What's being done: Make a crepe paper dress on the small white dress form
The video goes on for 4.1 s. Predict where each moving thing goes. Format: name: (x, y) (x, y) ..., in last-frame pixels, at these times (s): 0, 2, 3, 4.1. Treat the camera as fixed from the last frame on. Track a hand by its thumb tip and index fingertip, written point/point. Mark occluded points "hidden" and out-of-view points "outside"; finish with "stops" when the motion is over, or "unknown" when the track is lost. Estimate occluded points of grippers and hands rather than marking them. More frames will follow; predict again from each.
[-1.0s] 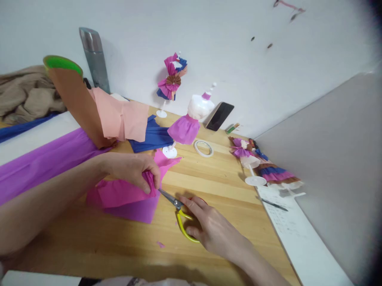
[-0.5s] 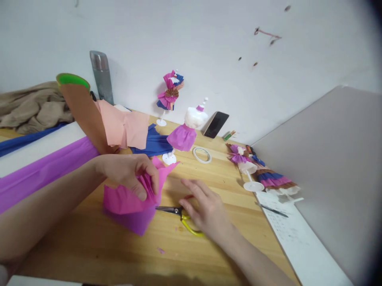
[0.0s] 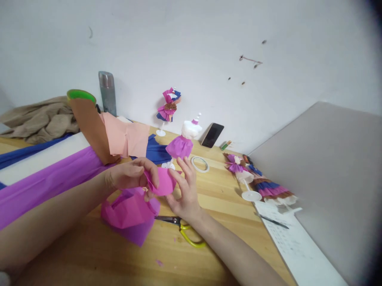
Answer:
short pink crepe paper strip: (161, 182) (188, 143) (189, 131) (190, 141)
long magenta crepe paper piece: (130, 216) (146, 211) stops
right hand: (167, 188)/(168, 171) (213, 142)/(211, 145) (207, 134)/(205, 135) (213, 139)/(214, 143)

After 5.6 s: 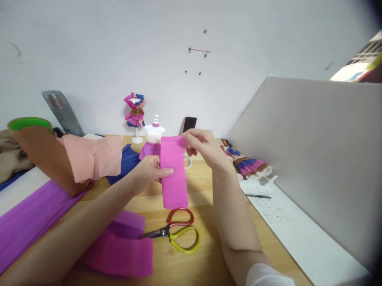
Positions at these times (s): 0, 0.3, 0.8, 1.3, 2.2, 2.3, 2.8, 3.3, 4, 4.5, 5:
short pink crepe paper strip: (174, 172) (168, 164) (171, 156) (168, 167) (169, 169) (167, 166) (169, 164) (169, 160) (163, 150) (160, 153) (163, 156)
left hand: (179, 172)/(179, 169) (175, 163)/(172, 162) (171, 157)/(171, 162) (164, 152)/(163, 159) (168, 150)/(167, 162) (167, 150)/(166, 161) (169, 157)/(164, 165) (176, 165)/(170, 168) (168, 152)/(168, 159) (167, 150)/(168, 154) (169, 150)/(170, 160)
right hand: (181, 138)/(182, 146) (167, 162)/(164, 157) (168, 151)/(165, 145) (172, 152)/(167, 157) (174, 152)/(166, 154) (172, 150)/(167, 148) (162, 152)/(172, 155) (165, 143)/(174, 149) (175, 144)/(181, 153) (170, 150)/(176, 158) (165, 153)/(178, 159)

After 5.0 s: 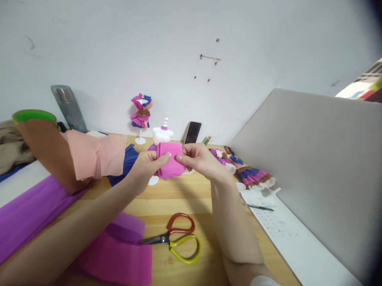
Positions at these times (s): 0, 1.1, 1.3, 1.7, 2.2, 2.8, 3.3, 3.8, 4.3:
short pink crepe paper strip: (171, 160) (176, 152) (175, 151) (176, 151) (176, 152) (176, 154) (182, 175) (182, 173) (184, 172)
left hand: (178, 154)/(176, 164) (162, 155)/(164, 158) (162, 154)/(164, 159) (168, 156)/(168, 163) (172, 156)/(170, 164) (171, 161)/(164, 174) (171, 173)/(157, 178) (172, 171)/(161, 176) (177, 176)/(168, 175)
right hand: (172, 157)/(184, 164) (180, 152)/(191, 160) (179, 151)/(191, 160) (180, 150)/(192, 159) (179, 151)/(193, 160) (182, 148)/(183, 143) (176, 169)/(175, 164) (177, 153)/(184, 162) (177, 152)/(180, 158)

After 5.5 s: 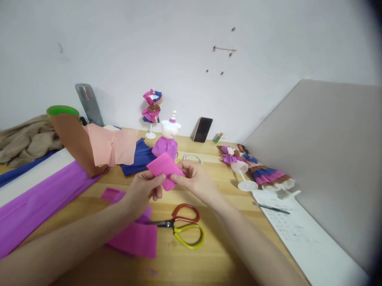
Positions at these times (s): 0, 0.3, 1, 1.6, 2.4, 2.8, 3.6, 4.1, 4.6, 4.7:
scissors with red and yellow handles: (170, 223) (170, 223) (178, 218) (197, 216) (188, 200) (184, 207) (184, 205) (190, 202) (188, 208) (188, 208)
short pink crepe paper strip: (165, 170) (161, 191) (153, 196) (153, 197) (169, 216) (167, 219) (159, 205) (156, 196) stops
left hand: (171, 177)/(161, 189) (166, 194)/(161, 205) (160, 202)/(158, 203) (154, 195)/(152, 203) (152, 222)/(169, 207) (166, 217)/(166, 222) (154, 201)/(158, 212) (148, 194)/(155, 198) (147, 192)/(158, 195) (147, 192)/(159, 196)
right hand: (168, 176)/(173, 176) (163, 194)/(173, 194) (197, 233)/(177, 212) (199, 252)/(191, 210) (168, 215)/(180, 201) (166, 219)/(175, 206) (164, 215)/(180, 206) (180, 221)/(180, 198) (177, 227)/(176, 200) (176, 228)/(176, 201)

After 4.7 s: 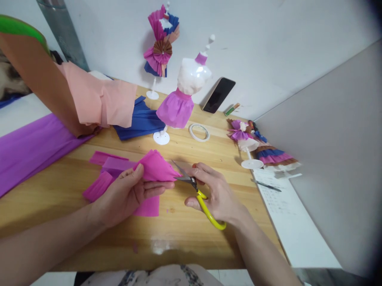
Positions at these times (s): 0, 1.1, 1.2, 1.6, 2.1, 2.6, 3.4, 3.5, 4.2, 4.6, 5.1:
scissors with red and yellow handles: (193, 183) (191, 185) (192, 184) (189, 184) (187, 185) (185, 186) (184, 186) (184, 186) (185, 189) stops
short pink crepe paper strip: (158, 168) (156, 167) (156, 167) (155, 167) (157, 169) (159, 174) (159, 174) (158, 174) (159, 175) (162, 179) (163, 181)
left hand: (148, 164)/(162, 168) (149, 165)/(158, 173) (149, 165)/(157, 173) (148, 164)/(157, 170) (152, 169)/(156, 180) (152, 176)/(155, 187) (152, 175)/(154, 187) (152, 175)/(154, 186) (154, 175)/(162, 186) (157, 180)/(155, 200) (159, 182)/(160, 200)
right hand: (180, 203)/(179, 173) (178, 201)/(180, 180) (178, 201)/(181, 184) (177, 200)/(183, 190) (176, 206)/(175, 177) (171, 205)/(173, 178) (171, 203)/(174, 185) (171, 203)/(175, 187) (173, 210)/(175, 190) stops

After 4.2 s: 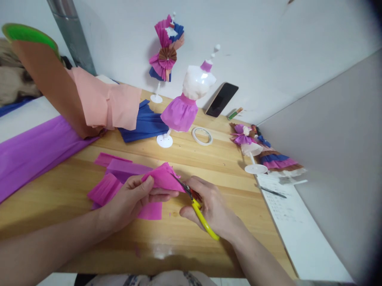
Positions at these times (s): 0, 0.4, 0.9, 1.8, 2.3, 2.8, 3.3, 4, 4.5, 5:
scissors with red and yellow handles: (189, 192) (187, 192) (187, 193) (187, 192) (195, 175) (194, 176) (184, 193) (196, 183) (202, 178) (205, 165)
short pink crepe paper strip: (164, 178) (166, 181) (167, 184) (167, 183) (160, 169) (174, 197) (166, 214) (173, 191) (174, 187) (165, 179)
left hand: (159, 178)/(166, 188) (162, 182)/(159, 202) (163, 185)/(164, 203) (162, 185)/(156, 205) (152, 171)/(161, 180) (158, 211)/(187, 197) (173, 198)/(171, 184) (168, 189)/(164, 191) (165, 181)/(163, 182) (158, 171)/(154, 175)
right hand: (177, 213)/(179, 193) (173, 213)/(177, 192) (174, 214)/(177, 194) (174, 209)/(183, 202) (192, 184)/(184, 178) (180, 197)/(180, 182) (171, 212)/(163, 185) (176, 197)/(177, 173) (181, 191)/(184, 171) (203, 174)/(203, 159)

